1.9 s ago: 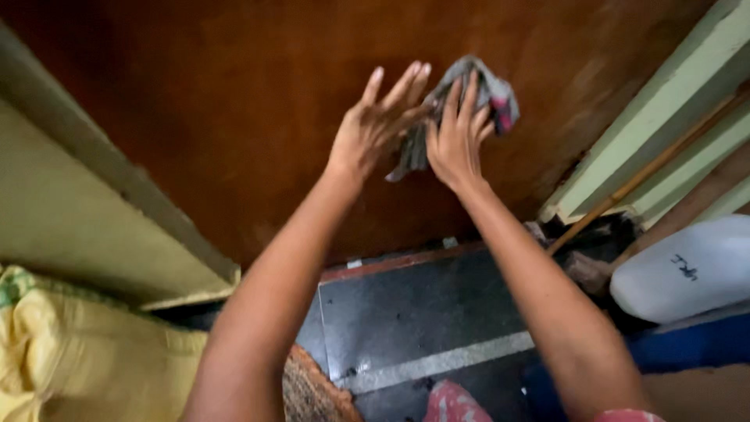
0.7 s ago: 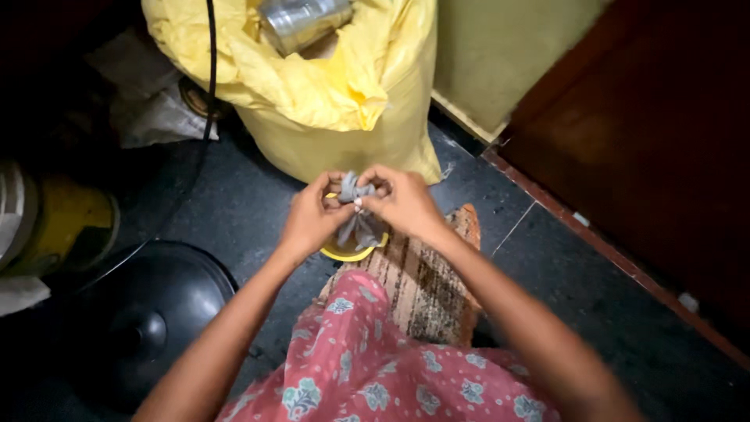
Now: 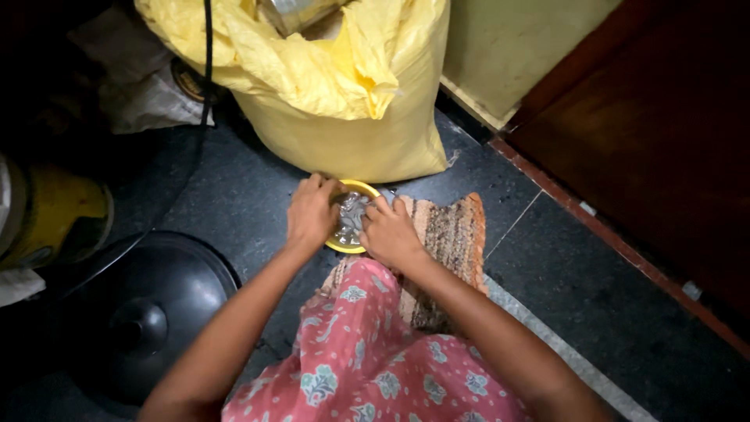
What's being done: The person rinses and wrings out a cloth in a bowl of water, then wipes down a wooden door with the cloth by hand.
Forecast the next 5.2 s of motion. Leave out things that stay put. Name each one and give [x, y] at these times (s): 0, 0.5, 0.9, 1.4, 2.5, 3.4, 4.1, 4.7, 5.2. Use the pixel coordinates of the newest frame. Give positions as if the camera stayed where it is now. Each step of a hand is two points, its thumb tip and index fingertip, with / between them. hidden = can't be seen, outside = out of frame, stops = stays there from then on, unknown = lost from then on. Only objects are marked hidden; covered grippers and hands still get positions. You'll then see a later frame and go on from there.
grey cloth with pink and blue trim: [350, 218] [397, 224] hidden hidden hidden hidden hidden hidden hidden
small yellow plastic bowl: [350, 217] [370, 213] [382, 203] stops
left hand: [334, 206]/[341, 188] [365, 207]/[374, 186] [479, 225]/[496, 167] [718, 209]/outside unknown
right hand: [362, 234]/[371, 227] [404, 210]/[396, 198] [505, 206]/[512, 169] [749, 191]/outside unknown

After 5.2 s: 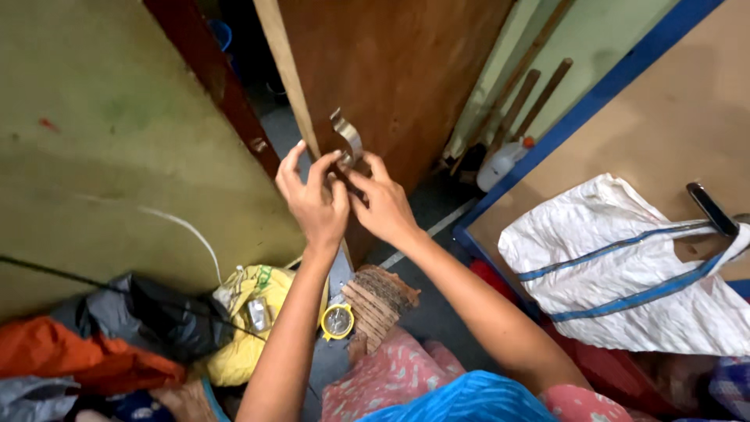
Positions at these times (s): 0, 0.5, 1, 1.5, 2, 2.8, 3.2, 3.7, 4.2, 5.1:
brown wooden door: [381, 88] [369, 80] [380, 87] [437, 122] [481, 116] [554, 160] [587, 136] [629, 129] [640, 125] [617, 78]
left hand: [332, 179]/[333, 155] [350, 172]/[352, 162] [364, 190]/[363, 189] [417, 213]/[410, 206] [455, 221]/[455, 220] [512, 214]/[542, 201] [549, 233]/[580, 227] [581, 223]/[610, 218] [560, 201]/[584, 198] [541, 125]/[553, 124]
right hand: [349, 195]/[341, 164] [359, 202]/[356, 189] [379, 202]/[378, 191] [431, 203]/[447, 200] [466, 208]/[483, 206] [578, 229]/[586, 226] [610, 260]/[623, 258] [609, 240]/[620, 228] [630, 233]/[643, 227] [556, 150]/[562, 129]

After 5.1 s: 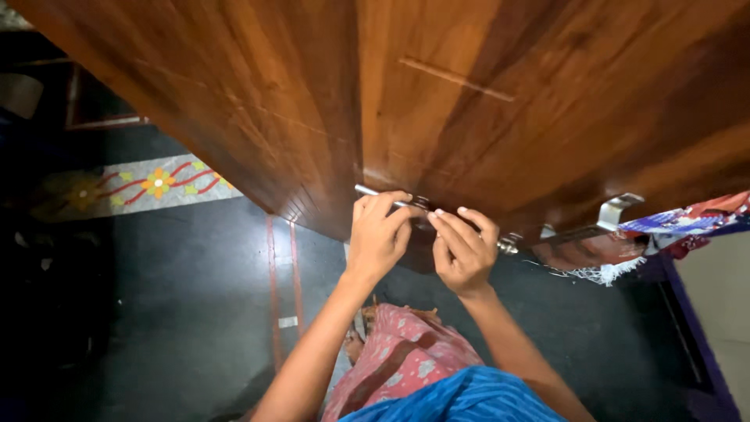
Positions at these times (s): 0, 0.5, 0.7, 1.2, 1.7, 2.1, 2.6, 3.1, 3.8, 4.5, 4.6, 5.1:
brown wooden door: [410, 111] [397, 101] [388, 91] [366, 63] [273, 96] stops
left hand: [407, 219]/[418, 212] [392, 209]/[403, 207] [388, 199]/[404, 183] [376, 189]/[396, 166] [297, 220]/[324, 197] [260, 290]/[294, 274] [265, 372]/[311, 370] [251, 378]/[295, 393] [251, 383]/[291, 401] [241, 379]/[276, 399] [243, 373]/[279, 393] [263, 380]/[294, 397]
right hand: [444, 229]/[433, 216] [427, 208]/[419, 201] [426, 195]/[417, 186] [405, 193]/[406, 176] [321, 228]/[358, 215] [272, 290]/[319, 288] [284, 368]/[332, 367] [279, 382]/[329, 402] [246, 387]/[297, 413] [234, 379]/[282, 398] [237, 380]/[284, 397] [258, 384]/[294, 405]

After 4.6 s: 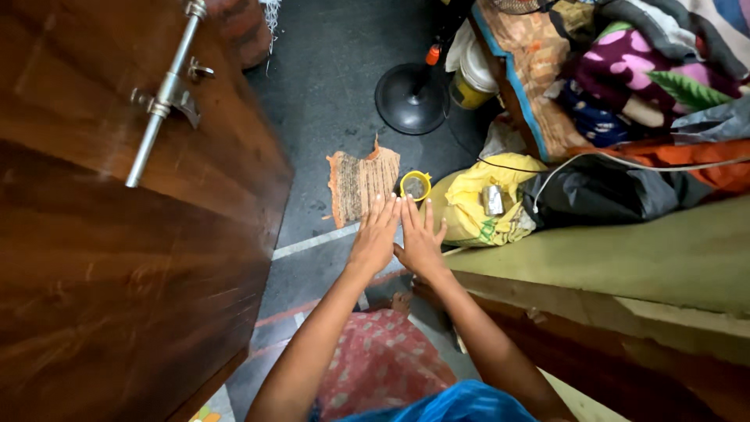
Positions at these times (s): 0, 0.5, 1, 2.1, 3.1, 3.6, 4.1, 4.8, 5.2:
grey cloth with pink and blue trim: [414, 186] [414, 186] [414, 186] [414, 186] [426, 170] [436, 152] [428, 158] [432, 143] [432, 149]
small yellow plastic bowl: [415, 186] [415, 186] [415, 186] [443, 138] [421, 156] [427, 148] stops
left hand: [383, 237]/[396, 200] [394, 226]/[406, 194] [404, 185]/[408, 162] [425, 156]/[433, 141] [417, 162]/[425, 158] [430, 159]/[433, 147] [422, 155]/[428, 146] [428, 152]/[424, 145] [428, 143]/[422, 143]
right hand: [394, 248]/[404, 201] [400, 234]/[413, 196] [412, 191]/[416, 165] [442, 156]/[440, 154] [428, 172]/[428, 168] [439, 143]/[438, 139] [421, 166]/[425, 160] [435, 149]/[441, 137] [426, 153]/[434, 144]

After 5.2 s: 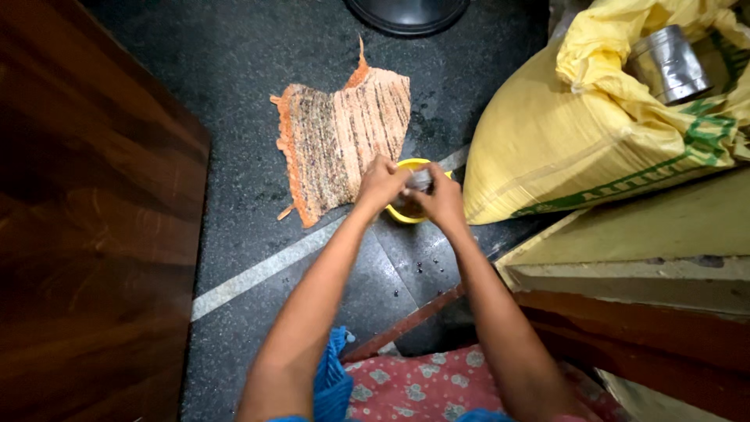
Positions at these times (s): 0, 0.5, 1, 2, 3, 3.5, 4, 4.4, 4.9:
grey cloth with pink and blue trim: [417, 182] [416, 182] [422, 191] [427, 185] [433, 171] [436, 184] [395, 204] [381, 219] [349, 229]
left hand: [406, 172]/[394, 171] [400, 159]/[413, 163] [415, 169]/[420, 170] [415, 162]/[420, 168] [425, 156]/[423, 164] [420, 176]/[421, 170] [383, 161]/[373, 164] [373, 175]/[362, 177] [333, 201]/[321, 181]
right hand: [407, 193]/[420, 173] [421, 172]/[431, 157] [429, 169]/[432, 164] [426, 158]/[435, 160] [449, 136]/[443, 165] [439, 181]/[438, 163] [404, 230]/[400, 196] [406, 207]/[407, 198] [373, 194]/[364, 194]

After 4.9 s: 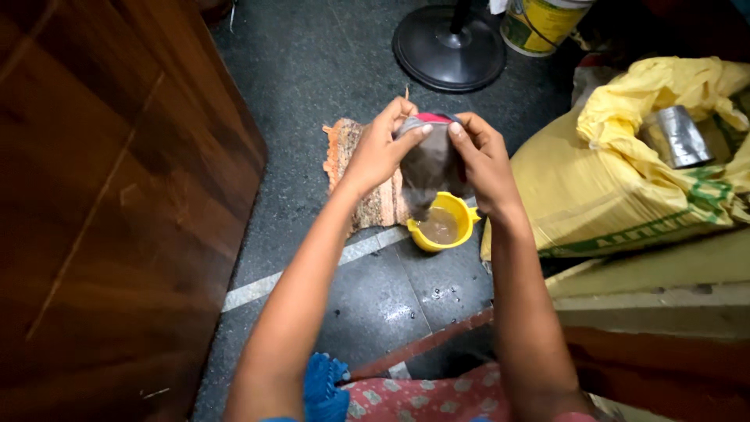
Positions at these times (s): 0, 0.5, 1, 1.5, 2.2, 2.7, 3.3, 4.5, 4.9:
grey cloth with pink and blue trim: [431, 158] [389, 152] [342, 69] outside hidden hidden hidden hidden hidden
left hand: [429, 129]/[417, 120] [376, 108]/[367, 102] [295, 67]/[279, 43] unknown
right hand: [452, 127]/[443, 131] [407, 153]/[416, 137] [398, 59]/[404, 55] outside unknown

